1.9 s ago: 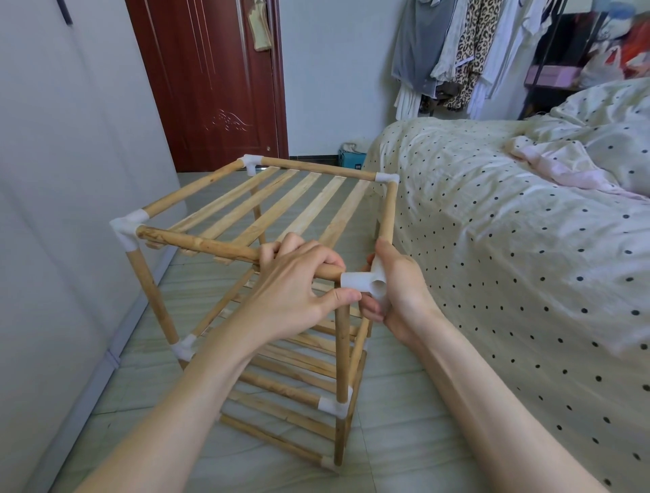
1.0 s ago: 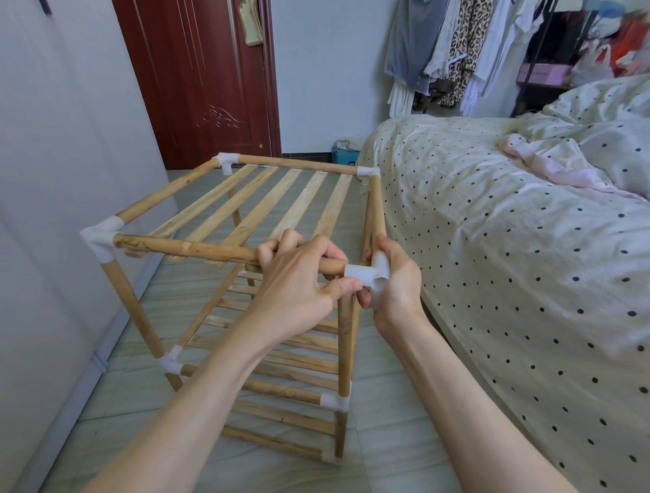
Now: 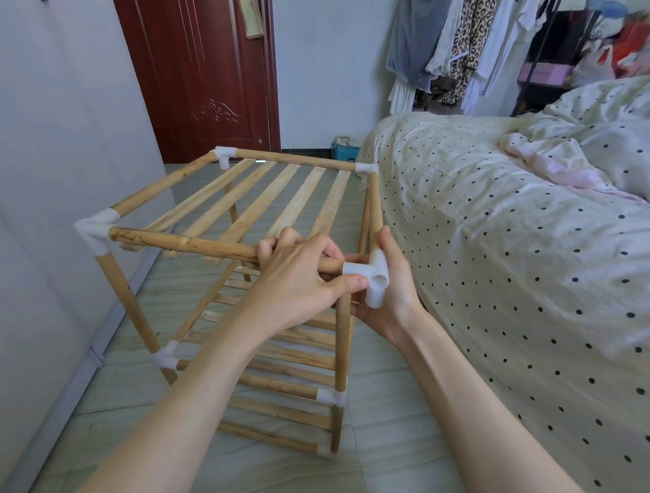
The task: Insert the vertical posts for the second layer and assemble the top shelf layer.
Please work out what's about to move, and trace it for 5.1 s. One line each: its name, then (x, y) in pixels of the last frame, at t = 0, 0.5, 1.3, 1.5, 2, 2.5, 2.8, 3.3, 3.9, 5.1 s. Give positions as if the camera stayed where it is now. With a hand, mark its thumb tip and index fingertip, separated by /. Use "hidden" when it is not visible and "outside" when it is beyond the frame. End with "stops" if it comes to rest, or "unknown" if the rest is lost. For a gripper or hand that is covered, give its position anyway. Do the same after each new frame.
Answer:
wooden slatted shelf rack with white connectors: (256, 280) (250, 282) (250, 279) (247, 281) (220, 300) (230, 292) (214, 294) (204, 300) (191, 307) (244, 296)
left hand: (369, 278)/(348, 259) (374, 277)/(351, 269) (367, 275)/(345, 266) (324, 290)/(305, 279) (245, 266)/(224, 272) (207, 282)/(218, 268) (250, 262)/(219, 257) (243, 259)/(236, 255) (24, 264)/(42, 272) (322, 306)/(310, 296)
right hand: (375, 227)/(326, 267) (372, 244)/(351, 275) (375, 241)/(350, 272) (349, 237)/(319, 276) (363, 233)/(374, 221) (369, 192)/(354, 196) (364, 197)/(328, 209) (348, 210)/(334, 213) (184, 284)/(212, 271) (335, 224)/(331, 231)

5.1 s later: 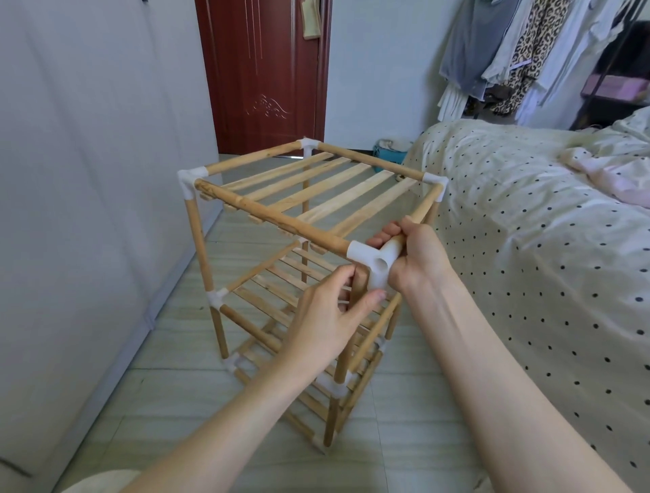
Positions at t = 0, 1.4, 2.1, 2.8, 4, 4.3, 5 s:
left hand: (385, 290)/(371, 281) (377, 293)/(382, 293) (340, 277)/(354, 284) (404, 248)/(405, 241) (395, 249)/(407, 242) (394, 242)/(406, 233) (440, 255)/(401, 237)
right hand: (396, 219)/(395, 224) (400, 206)/(408, 212) (396, 220)/(397, 226) (419, 221)/(416, 223) (425, 218)/(418, 233) (425, 218)/(418, 229) (416, 229)/(410, 235)

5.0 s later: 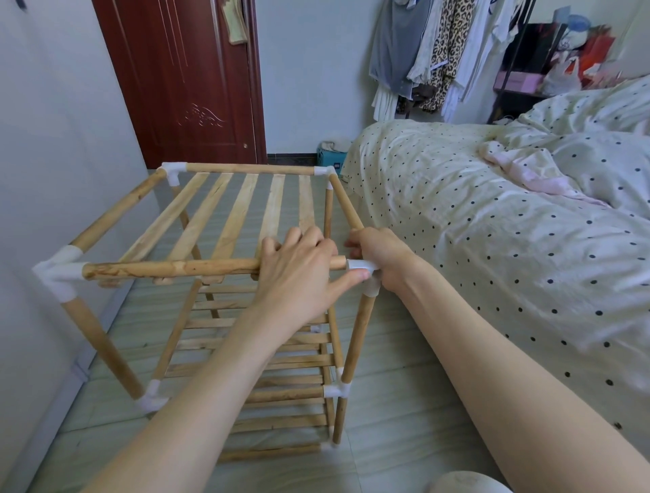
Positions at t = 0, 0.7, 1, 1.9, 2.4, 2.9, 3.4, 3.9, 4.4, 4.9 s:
wooden slatted shelf rack with white connectors: (234, 297) (233, 295) (232, 295) (222, 296) (218, 299) (214, 299) (214, 298) (211, 299) (213, 294) (220, 291)
left hand: (371, 270)/(336, 252) (357, 262)/(329, 267) (353, 259)/(328, 265) (343, 259)/(318, 257) (347, 271)/(316, 269) (340, 270)/(314, 267) (336, 268)/(309, 266) (323, 256)/(305, 257) (321, 256)/(306, 252) (253, 263)/(253, 248)
right hand: (350, 241)/(345, 248) (347, 241)/(347, 243) (346, 239)/(344, 241) (337, 236)/(335, 240) (325, 231)/(334, 240) (323, 236)/(328, 240) (319, 236)/(325, 238) (317, 233)/(323, 238) (317, 232)/(323, 235) (319, 226)/(320, 237)

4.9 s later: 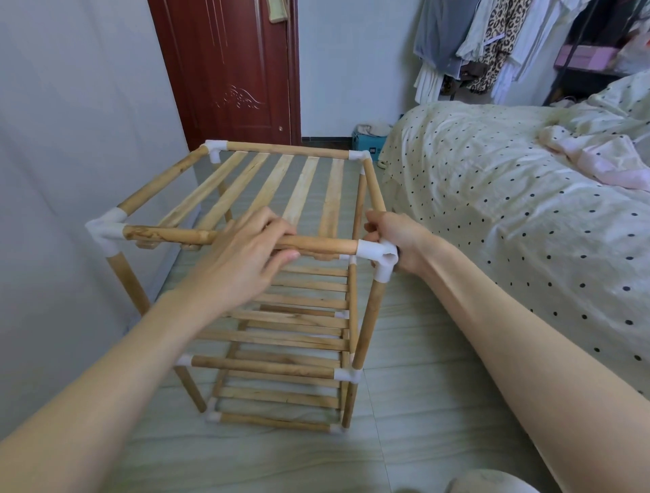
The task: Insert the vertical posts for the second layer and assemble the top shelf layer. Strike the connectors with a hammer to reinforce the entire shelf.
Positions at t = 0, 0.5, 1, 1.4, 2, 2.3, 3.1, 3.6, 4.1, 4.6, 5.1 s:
wooden slatted shelf rack with white connectors: (266, 276) (271, 274) (270, 271) (270, 271) (272, 274) (277, 273) (278, 262) (271, 267) (281, 279) stops
small teal hammer: hidden hidden hidden hidden hidden hidden hidden hidden outside outside (176, 387)
left hand: (300, 250)/(300, 234) (313, 245)/(312, 242) (314, 245)/(313, 238) (315, 244)/(311, 240) (314, 240)/(314, 232) (237, 217)/(245, 210) (161, 192)/(168, 172) (143, 201)/(162, 190) outside/(128, 491) outside (137, 371)/(154, 358)
right hand: (365, 215)/(366, 226) (369, 215)/(374, 225) (370, 203)/(369, 223) (355, 218)/(358, 241) (357, 230)/(365, 246) (370, 229)/(370, 232) (386, 174)/(375, 191) (250, 298)/(238, 255) (230, 465)/(226, 438) (223, 482)/(228, 458) (194, 389)/(206, 383)

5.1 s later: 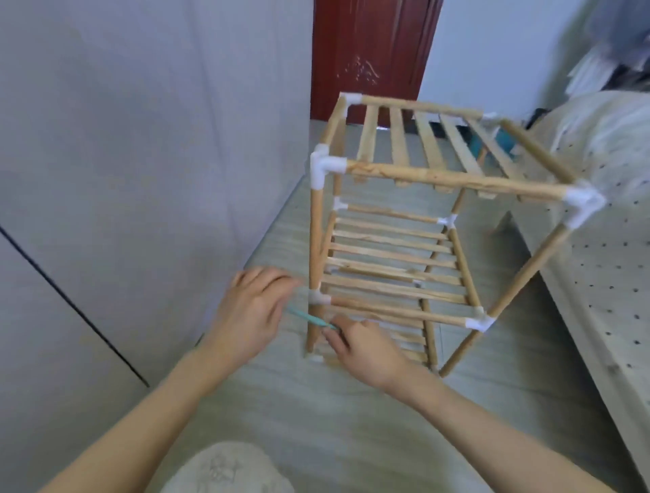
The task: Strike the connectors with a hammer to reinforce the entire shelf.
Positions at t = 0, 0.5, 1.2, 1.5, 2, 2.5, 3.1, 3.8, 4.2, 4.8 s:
small teal hammer: (308, 317) (637, 200) outside outside outside outside outside outside outside (624, 244)
left hand: (285, 291)/(297, 285) (428, 214)/(451, 155) (419, 214)/(452, 152) (421, 212)/(454, 153) (420, 217)/(451, 156) (419, 217)/(450, 157) (420, 217)/(448, 156) (416, 218)/(445, 158) stops
right hand: (322, 324)/(328, 324) outside/(647, 259) outside outside outside outside outside outside outside (647, 279)/(628, 288)

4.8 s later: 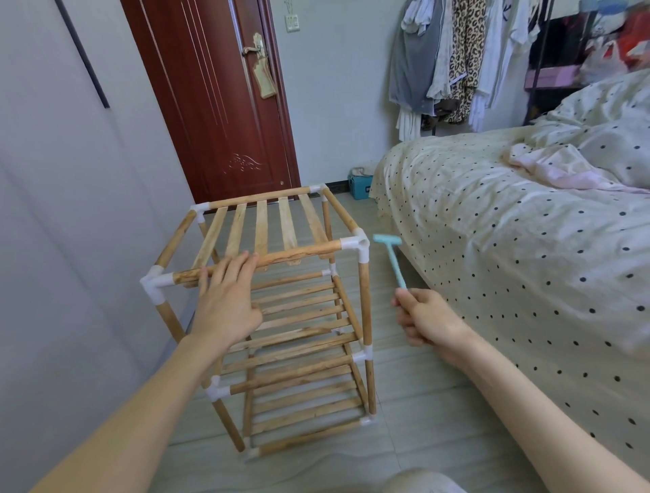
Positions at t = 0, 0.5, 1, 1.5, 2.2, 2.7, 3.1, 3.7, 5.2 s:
wooden slatted shelf rack with white connectors: (276, 313) (276, 313) (278, 313) (268, 327) (298, 319) (295, 317) (295, 317) (295, 317) (291, 320)
small teal hammer: (394, 264) (394, 253) (304, 214) (359, 211) (416, 257) (544, 230) (399, 295) (429, 284) (359, 215)
left hand: (250, 301)/(254, 245) (247, 300)/(255, 243) (169, 305)/(183, 278) (272, 312)/(281, 291) (321, 282)/(339, 242) (324, 287)/(337, 242) (325, 288)/(337, 245) (323, 290)/(335, 246) (275, 301)/(282, 266)
right hand: (412, 284)/(404, 295) (399, 283)/(391, 295) (318, 245)/(322, 233) (369, 236)/(361, 239) (449, 275)/(446, 281) (496, 267)/(483, 277) (438, 314)/(443, 318) (442, 308)/(436, 323) (373, 236)/(380, 224)

